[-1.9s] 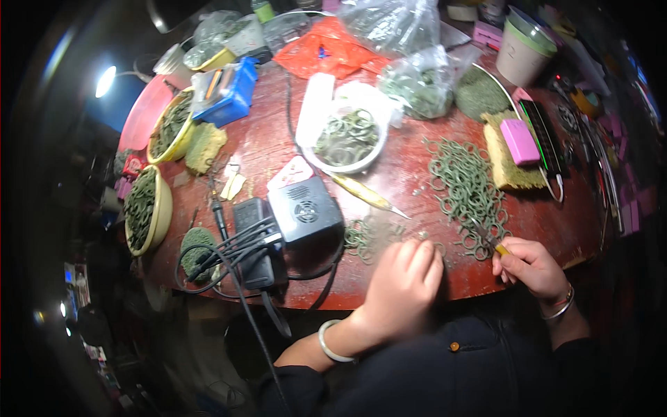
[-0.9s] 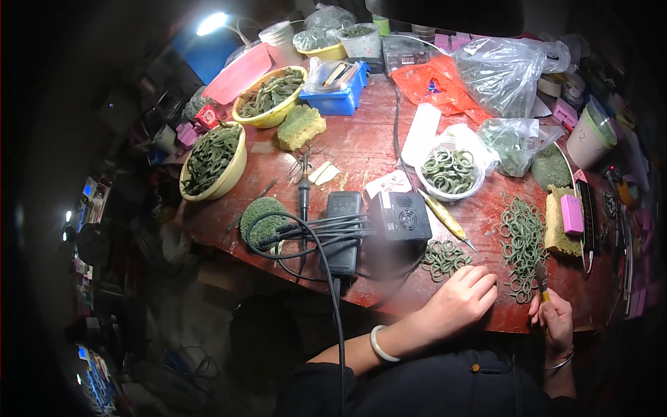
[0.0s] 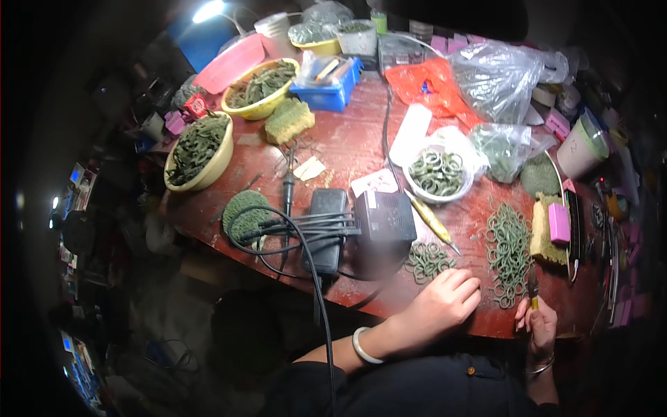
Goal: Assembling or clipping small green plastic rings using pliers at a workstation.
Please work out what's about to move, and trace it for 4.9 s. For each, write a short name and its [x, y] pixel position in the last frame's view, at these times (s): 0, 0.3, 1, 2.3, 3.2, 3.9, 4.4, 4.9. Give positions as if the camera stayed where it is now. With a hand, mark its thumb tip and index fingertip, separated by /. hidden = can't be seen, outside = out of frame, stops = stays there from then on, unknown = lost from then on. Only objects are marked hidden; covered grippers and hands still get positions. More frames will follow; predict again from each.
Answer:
yellow-handled cutting pliers: [534, 298] [537, 298] [528, 298] [525, 299] [523, 303] [520, 303] [519, 302] [502, 321]
black electronics box with fan vent: [386, 218] [386, 218] [386, 218] [358, 197] [381, 211] stops
left hand: [465, 309]/[475, 291] [467, 308]/[476, 290] [440, 263]/[439, 227] [358, 222]/[353, 163] [365, 238]/[388, 178] [457, 298]/[469, 292] [463, 291]/[467, 285] [464, 294]/[470, 290]
right hand: [535, 310]/[520, 326] [539, 310]/[522, 322] [529, 313]/[516, 321] [523, 311]/[512, 320] [518, 314]/[511, 322] [515, 318]/[509, 324] [514, 316]/[510, 324] [500, 338]/[504, 339]

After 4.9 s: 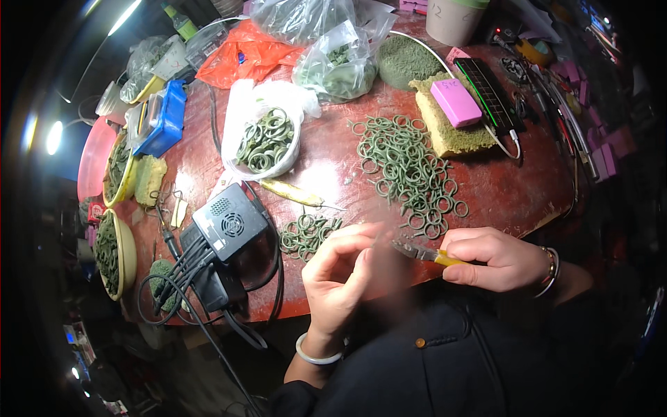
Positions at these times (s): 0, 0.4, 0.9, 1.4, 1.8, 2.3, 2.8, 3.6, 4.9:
yellow-handled cutting pliers: [438, 256] [439, 258] [442, 259] [406, 223] [413, 227] [435, 256] [432, 258] [435, 257] [449, 231]
small green plastic ring: [384, 240] [395, 244] [398, 245] [401, 245] [404, 244] [390, 241] [393, 243] [395, 241] hidden
left hand: [367, 252]/[373, 243] [376, 257]/[384, 246] [382, 261]/[389, 247] [391, 252]/[387, 243] [388, 257]/[390, 246] [375, 255]/[374, 244] [372, 254]/[376, 247] [378, 255]/[379, 245] [397, 240]/[400, 227]
right hand: [443, 281]/[454, 274] [447, 284]/[447, 277] [449, 286]/[450, 276] [407, 253]/[408, 234] [417, 249]/[422, 234] [441, 283]/[450, 271] [436, 285]/[444, 274] [439, 284]/[447, 272] [450, 251]/[457, 255]

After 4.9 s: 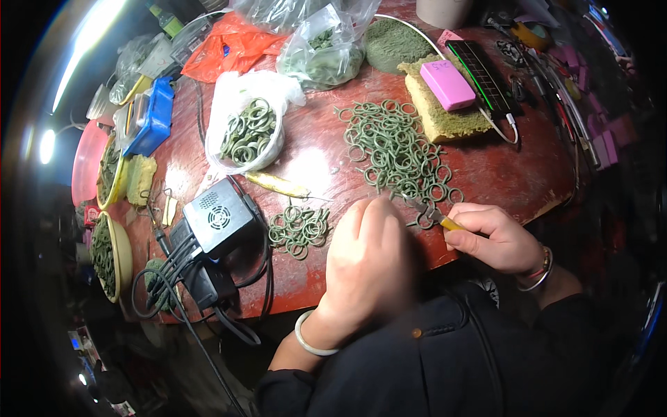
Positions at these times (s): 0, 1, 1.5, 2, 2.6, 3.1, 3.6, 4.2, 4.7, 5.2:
yellow-handled cutting pliers: [444, 221] [446, 215] [445, 216] [443, 219] [437, 253] [438, 255] [427, 227] [405, 210] [433, 224] [432, 247]
small green plastic ring: hidden hidden hidden [376, 223] [389, 237] [393, 239] [382, 229] [391, 234] [387, 235] [383, 235]
left hand: [389, 231]/[391, 217] [361, 245]/[369, 231] [366, 236]/[367, 228] [371, 241]/[372, 231] [375, 251]/[376, 239] [377, 252]/[381, 245] [377, 250]/[374, 239] [382, 251]/[375, 231] [365, 250]/[365, 238] [372, 252]/[372, 240]
right hand: [445, 243]/[453, 246] [446, 231]/[463, 250] [446, 233]/[462, 251] [445, 238]/[458, 248] [442, 280]/[442, 268] [445, 281]/[447, 272] [428, 269]/[439, 253] [410, 240]/[414, 218] [434, 257]/[448, 243] [439, 280]/[436, 259]

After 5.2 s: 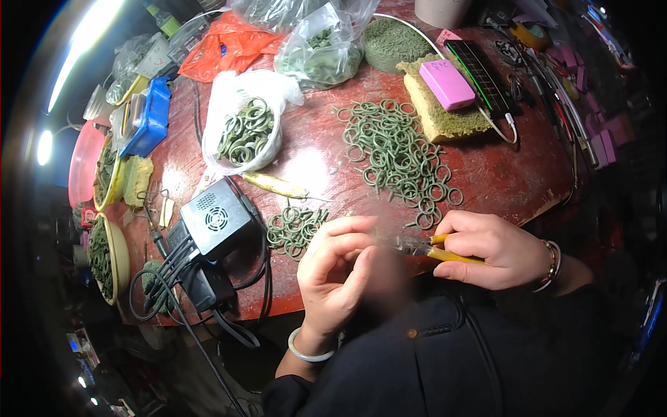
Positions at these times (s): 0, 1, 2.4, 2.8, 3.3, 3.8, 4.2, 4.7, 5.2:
yellow-handled cutting pliers: [431, 248] [440, 244] [452, 216] [442, 236] [435, 251] [431, 253] [436, 254] [401, 210] [409, 207]
small green plastic ring: [382, 237] [366, 236] hidden hidden hidden hidden hidden hidden hidden
small green plastic ring: hidden hidden hidden [374, 222] [387, 235] [384, 234] [390, 237] [392, 229] [391, 237]
left hand: [371, 254]/[371, 242] [359, 254]/[353, 244] [385, 227]/[384, 219] [368, 246]/[368, 231] [368, 251]/[373, 237] [369, 251]/[374, 234] [368, 251]/[373, 235] [386, 251]/[384, 238] [373, 255]/[373, 238]
right hand: [440, 281]/[436, 260] [448, 272]/[452, 258] [452, 238]/[461, 246] [446, 261]/[456, 257] [442, 280]/[450, 268] [439, 280]/[441, 275] [444, 282]/[444, 273] [404, 244]/[408, 228] [411, 243]/[420, 225]

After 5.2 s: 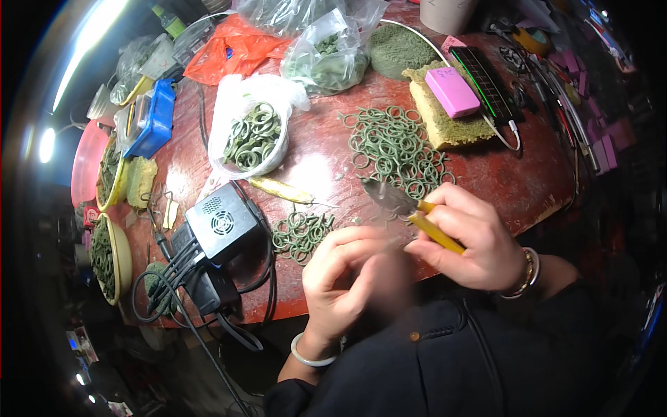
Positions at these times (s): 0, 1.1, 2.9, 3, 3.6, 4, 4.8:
yellow-handled cutting pliers: [415, 213] [433, 256] [455, 222] [452, 222] [437, 249] [437, 253] [413, 215]
left hand: [378, 259]/[379, 243] [374, 258]/[376, 245] [396, 228]/[398, 215] [395, 227]/[399, 215] [373, 251]/[377, 237] [375, 257]/[381, 239] [389, 250]/[387, 240]
right hand: [416, 248]/[426, 230] [441, 287]/[441, 271] [453, 243]/[458, 261] [455, 238]/[458, 259] [444, 275]/[449, 267] [445, 279]/[447, 272] [412, 263]/[420, 241]

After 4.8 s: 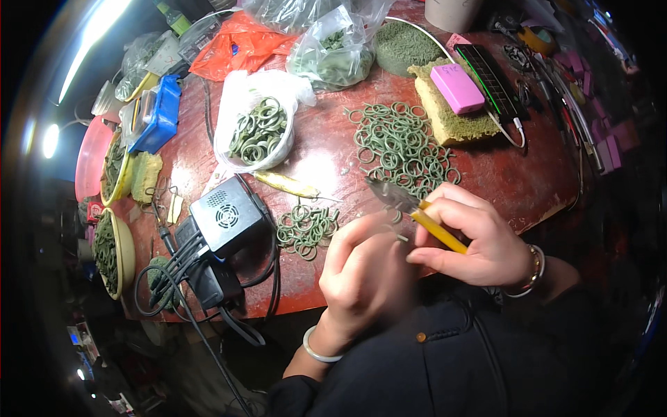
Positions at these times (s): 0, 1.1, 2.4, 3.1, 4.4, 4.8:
yellow-handled cutting pliers: [417, 211] [439, 220] [431, 250] [434, 250] [462, 220] [455, 223]
small green plastic ring: [401, 238] [387, 234] [387, 237] [387, 235] hidden hidden
left hand: [393, 246]/[391, 235] [370, 247]/[372, 239] [373, 250]/[374, 242] [375, 251]/[376, 242] [375, 233]/[382, 219] [390, 234]/[387, 225]
right hand: [416, 259]/[423, 237] [435, 250]/[452, 235] [437, 281]/[446, 266] [437, 279]/[446, 266] [462, 247]/[477, 235] [454, 248]/[465, 237]

